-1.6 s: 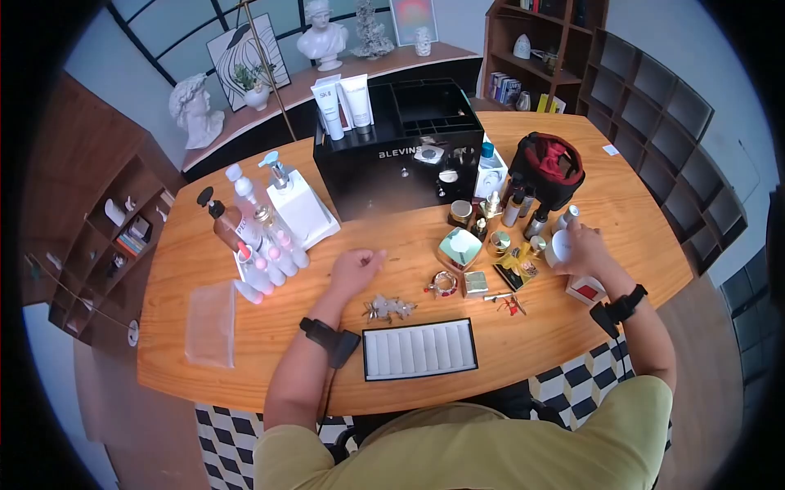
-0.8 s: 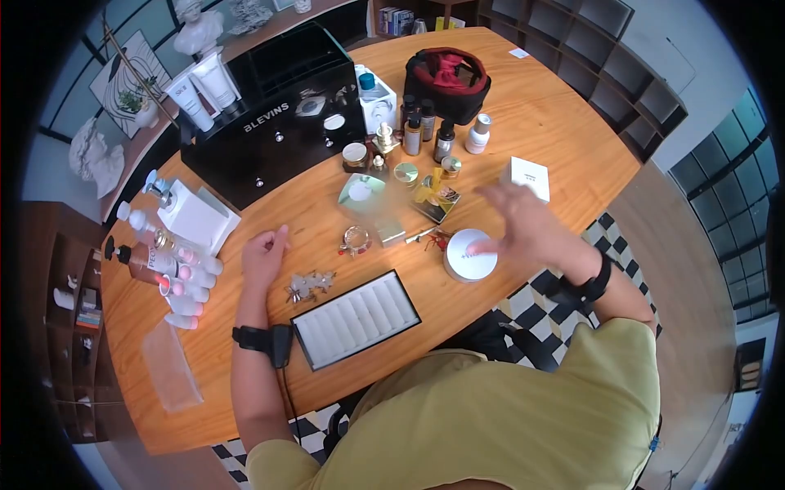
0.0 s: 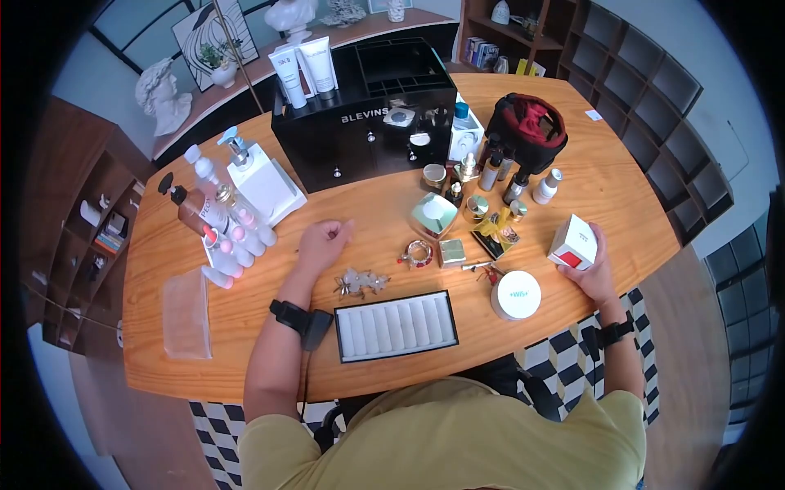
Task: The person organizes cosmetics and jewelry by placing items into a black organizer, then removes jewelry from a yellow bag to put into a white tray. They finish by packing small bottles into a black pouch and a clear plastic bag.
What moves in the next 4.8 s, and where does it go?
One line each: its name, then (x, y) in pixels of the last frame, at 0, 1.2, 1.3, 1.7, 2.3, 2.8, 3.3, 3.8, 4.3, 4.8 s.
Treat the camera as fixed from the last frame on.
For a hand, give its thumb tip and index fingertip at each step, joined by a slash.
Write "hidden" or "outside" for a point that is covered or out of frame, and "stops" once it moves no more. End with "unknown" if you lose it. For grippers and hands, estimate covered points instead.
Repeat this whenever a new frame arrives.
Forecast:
white and red cosmetic box: (573, 243) (571, 236) (570, 235) (572, 219) (540, 180) (430, 58) (381, 57) (383, 62) stops

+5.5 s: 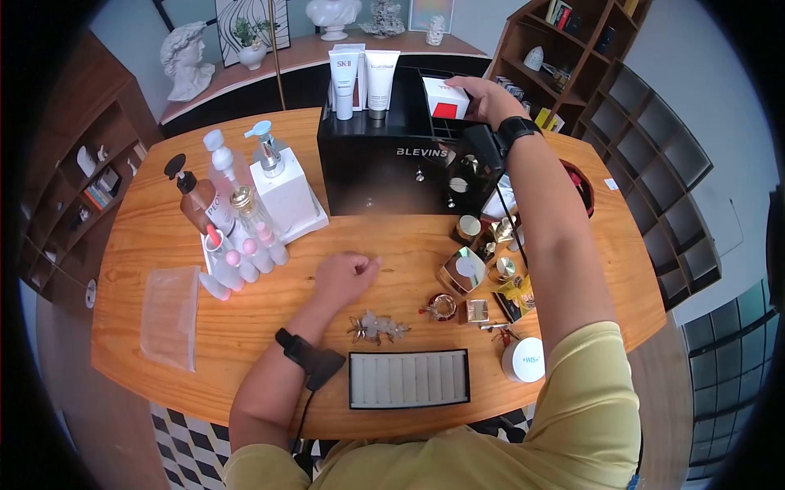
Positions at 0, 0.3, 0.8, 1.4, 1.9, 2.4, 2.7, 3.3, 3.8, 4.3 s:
round white cream jar: (524, 359) (524, 359) (524, 359) (524, 359) (524, 359) (548, 297) (496, 87) (487, 90) (416, 252) (400, 281)
right hand: (443, 80)/(448, 88) (444, 80)/(453, 91) (439, 83)/(446, 94) (434, 109)/(462, 111) (494, 217)/(511, 199) (548, 335)/(551, 274) (493, 113)/(505, 69) (482, 112)/(495, 72) (425, 284)/(417, 231) (395, 296)/(405, 258)

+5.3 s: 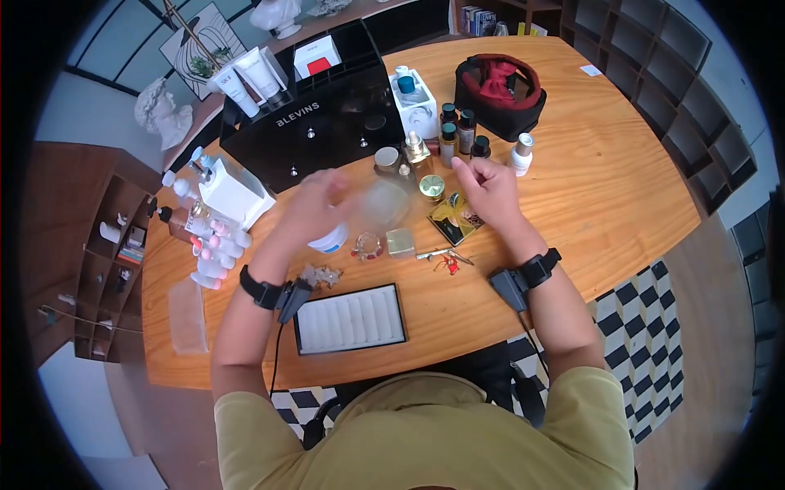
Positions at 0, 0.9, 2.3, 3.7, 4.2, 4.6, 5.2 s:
round white cream jar: (328, 236) (328, 236) (328, 236) (231, 107) (251, 116) (242, 124) (242, 121)
gold glass dropper bottle: (417, 153) (415, 156) (353, 130) (301, 180) stops
left hand: (358, 197)/(343, 183) (416, 168)/(404, 148) (355, 141)/(345, 125) (237, 110)/(213, 98) (263, 103)/(242, 109) (260, 119)/(243, 114) (317, 166)/(308, 156)
right hand: (456, 164)/(470, 185) (446, 173)/(461, 191) (445, 171)/(460, 190) (449, 169)/(464, 189) (451, 167)/(465, 185) (451, 166)/(465, 185) (496, 137)/(485, 170)

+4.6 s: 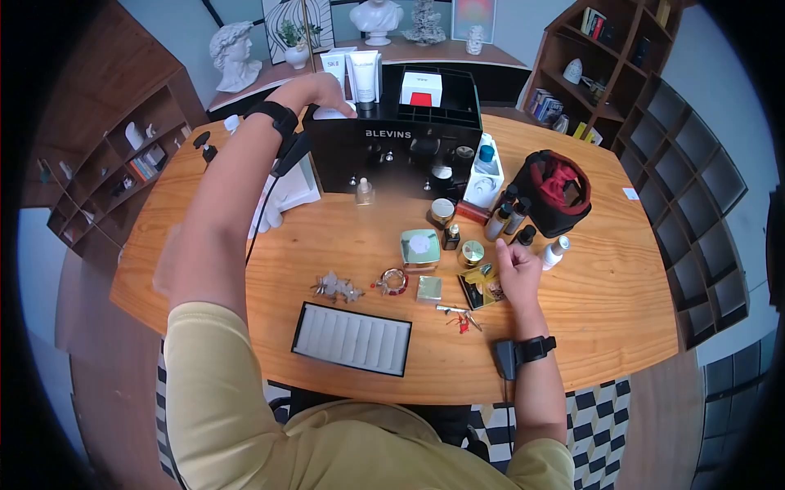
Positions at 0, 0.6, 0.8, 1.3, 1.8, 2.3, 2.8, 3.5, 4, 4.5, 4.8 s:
white bottle with silver cap: (553, 254) (553, 254) (553, 254) (557, 258) (506, 178) (320, 92) (326, 97) (326, 97) hidden hidden hidden
small gold-lidded jar: hidden (517, 267) (517, 267) (517, 267) (517, 267) (517, 267) (517, 267) (520, 277) (349, 102) stops
left hand: (350, 119)/(334, 104) (395, 192)/(390, 178) (440, 230)/(441, 218) (560, 250)/(564, 240) (495, 164)/(498, 145) (319, 79)/(313, 64) (364, 60)/(354, 44) (511, 274)/(520, 265) (333, 105)/(347, 91) (321, 104)/(344, 95) (341, 101)/(351, 85)
right hand: (500, 242)/(503, 262) (547, 233)/(526, 256) (580, 242)/(547, 255) (611, 261)/(586, 258) (597, 254)/(576, 253) (590, 250)/(570, 253) (585, 247)/(566, 252) stops

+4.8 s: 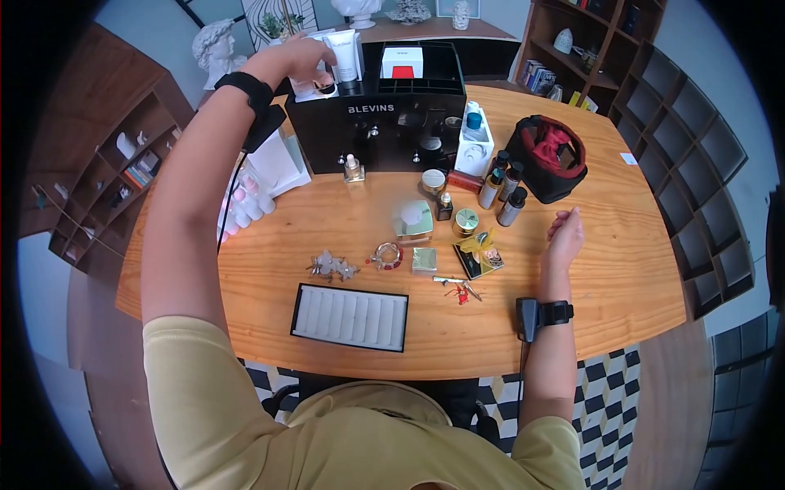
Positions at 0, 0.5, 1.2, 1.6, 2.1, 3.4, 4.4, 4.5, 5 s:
white bottle with silver cap: hidden hidden (300, 76) (301, 77) (302, 81) (302, 74) (295, 59) (295, 59) (298, 79)
left hand: (321, 81)/(331, 65) (317, 85)/(325, 71) (304, 63)/(300, 56) (305, 61)/(296, 56) (318, 64)/(323, 48) (308, 70)/(291, 68) (304, 93)/(320, 75) (304, 93)/(321, 77) (303, 74)/(302, 55)

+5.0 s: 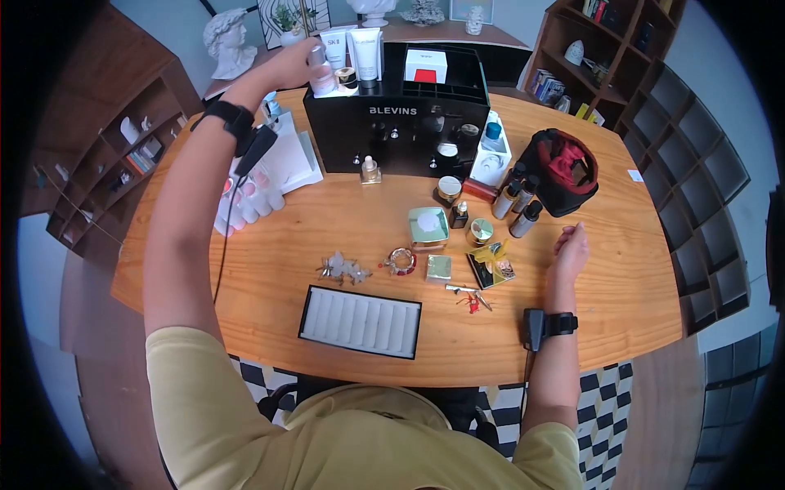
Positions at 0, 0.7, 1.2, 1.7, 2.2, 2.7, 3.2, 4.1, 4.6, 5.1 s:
left hand: (325, 68)/(324, 50) (345, 72)/(348, 66) (338, 48)/(317, 49) (329, 71)/(309, 68) (332, 67)/(314, 57) (339, 79)/(333, 70) (331, 65)/(322, 49) (340, 63)/(316, 44) (332, 75)/(312, 56) (345, 131)/(338, 140)

